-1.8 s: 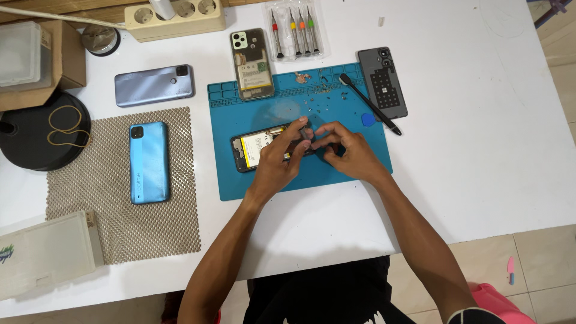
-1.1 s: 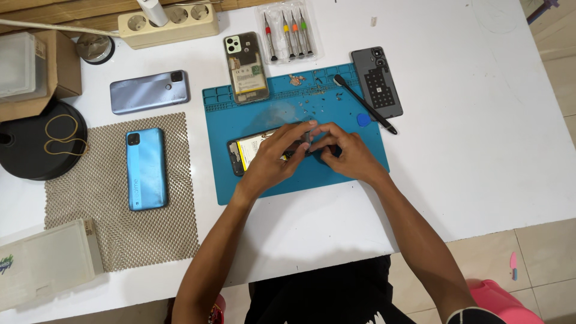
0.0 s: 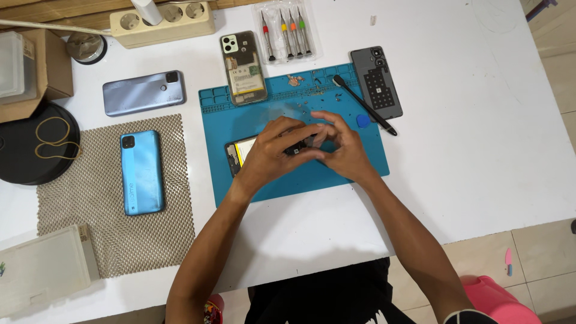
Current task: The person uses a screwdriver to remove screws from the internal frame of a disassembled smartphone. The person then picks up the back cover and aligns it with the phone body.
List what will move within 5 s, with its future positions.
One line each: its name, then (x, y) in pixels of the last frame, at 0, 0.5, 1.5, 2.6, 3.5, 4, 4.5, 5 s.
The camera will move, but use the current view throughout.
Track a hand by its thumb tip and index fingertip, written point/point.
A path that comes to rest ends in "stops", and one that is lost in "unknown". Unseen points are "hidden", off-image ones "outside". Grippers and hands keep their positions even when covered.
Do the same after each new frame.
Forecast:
precision screwdriver: (315, 139) (316, 139) (316, 138) (318, 138) (317, 138) (287, 118) (272, 113) (266, 111)
opened smartphone with exposed battery: (265, 152) (265, 152) (265, 152) (265, 152) (265, 152) (281, 148) (288, 147) (288, 147)
left hand: (318, 155)/(320, 128) (318, 156)/(321, 130) (318, 152)/(322, 131) (317, 150)/(323, 128) (315, 152)/(323, 127) (295, 129)/(291, 97) (281, 120)/(270, 87) (272, 115)/(258, 81)
right hand: (307, 153)/(310, 112) (306, 158)/(310, 113) (307, 154)/(309, 112) (308, 162)/(309, 117) (298, 175)/(300, 118) (307, 172)/(315, 104) (326, 130)/(328, 115) (312, 112)/(316, 110)

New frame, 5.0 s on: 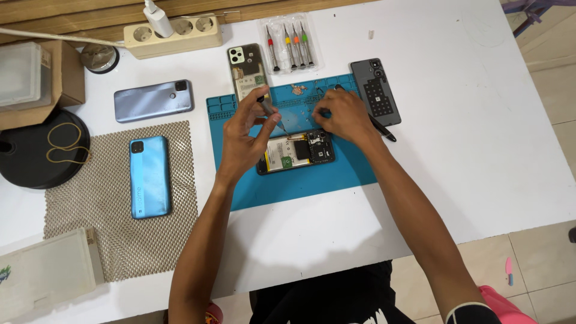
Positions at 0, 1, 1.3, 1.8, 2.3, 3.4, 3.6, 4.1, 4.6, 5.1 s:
precision screwdriver: (273, 114) (235, 128) (237, 129) (240, 129) (244, 130) (246, 131) (250, 129) stops
left hand: (278, 118)/(266, 86) (237, 128)/(210, 107) (242, 131)/(216, 109) (247, 132)/(221, 107) (257, 139)/(228, 108) (251, 139)/(242, 115) (249, 137)/(245, 115) (245, 132)/(240, 110) (248, 135)/(240, 114) (253, 137)/(242, 114)
right hand: (316, 118)/(319, 115) (273, 148)/(275, 132) (273, 148)/(277, 131) (274, 147)/(279, 131) (270, 147)/(275, 133) (263, 146)/(261, 125) (256, 144)/(246, 112) (250, 141)/(239, 111) stops

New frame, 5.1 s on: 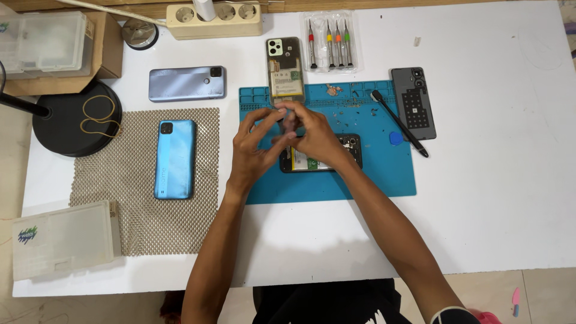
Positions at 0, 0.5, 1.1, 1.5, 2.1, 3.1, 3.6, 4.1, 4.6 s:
precision screwdriver: (284, 123) (281, 129) (281, 125) (283, 129) (279, 125) (269, 126) (274, 125) (279, 127) (281, 123)
left hand: (288, 136)/(282, 111) (289, 138)/(285, 113) (286, 135)/(282, 108) (289, 136)/(286, 114) (284, 133)/(283, 109) (282, 134)/(252, 105) (284, 136)/(263, 104) (286, 136)/(275, 107) (286, 134)/(279, 103)
right hand: (280, 142)/(276, 103) (349, 120)/(349, 115) (348, 129)/(351, 128) (345, 128)/(352, 129) (319, 132)/(319, 128) (297, 146)/(301, 126) (296, 147)/(298, 128) (301, 145)/(298, 127) (300, 144)/(300, 125)

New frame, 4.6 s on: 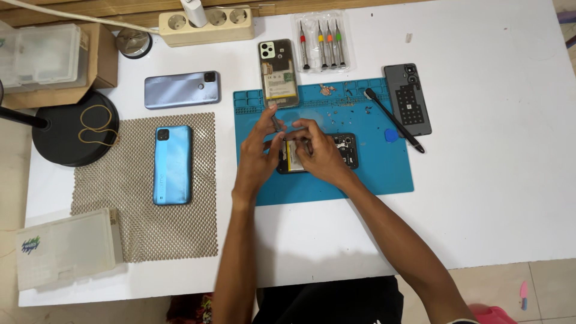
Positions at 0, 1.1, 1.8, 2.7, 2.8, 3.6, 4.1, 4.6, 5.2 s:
left hand: (282, 135)/(273, 104) (277, 133)/(278, 102) (279, 133)/(278, 110) (281, 133)/(273, 110) (279, 132)/(271, 107) (287, 135)/(282, 112) (284, 135)/(278, 109) stops
right hand: (297, 144)/(296, 126) (295, 146)/(299, 123) (293, 145)/(297, 117) (276, 143)/(271, 105) (276, 145)/(272, 103) (278, 144)/(274, 101) (279, 142)/(278, 101) (278, 147)/(278, 98) (299, 126)/(301, 98)

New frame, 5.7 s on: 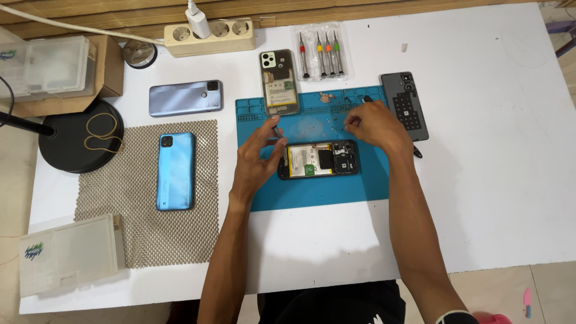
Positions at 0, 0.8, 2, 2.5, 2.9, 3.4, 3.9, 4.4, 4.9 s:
left hand: (285, 141)/(277, 116) (289, 143)/(285, 119) (287, 139)/(289, 118) (284, 136)/(274, 114) (282, 136)/(261, 113) (285, 139)/(266, 111) (279, 145)/(266, 118) (280, 149)/(272, 123) (282, 153)/(279, 128)
right hand: (349, 129)/(347, 125) (339, 133)/(346, 134) (301, 150)/(303, 143) (299, 150)/(303, 138) (301, 149)/(306, 134) (300, 150)/(306, 134) (297, 161)/(295, 143) (301, 168)/(292, 145) (300, 165)/(292, 142)

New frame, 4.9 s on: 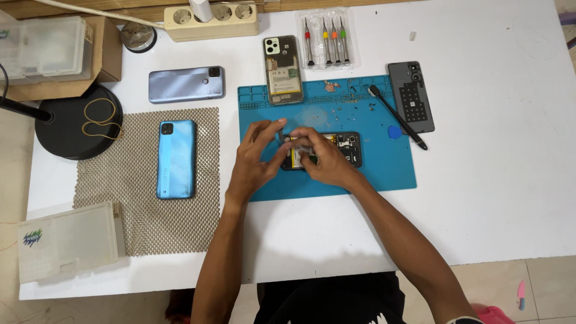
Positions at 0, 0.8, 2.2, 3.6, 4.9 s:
precision screwdriver: (282, 135) (280, 131) (285, 143) (282, 139) (267, 129)
left hand: (285, 145)/(282, 119) (281, 141)/(274, 120) (285, 151)/(285, 131) (288, 150)/(283, 120) (276, 137)/(259, 109)
right hand: (302, 157)/(295, 134) (276, 149)/(271, 115) (284, 155)/(272, 124) (353, 125)/(354, 120) (358, 132)/(360, 124)

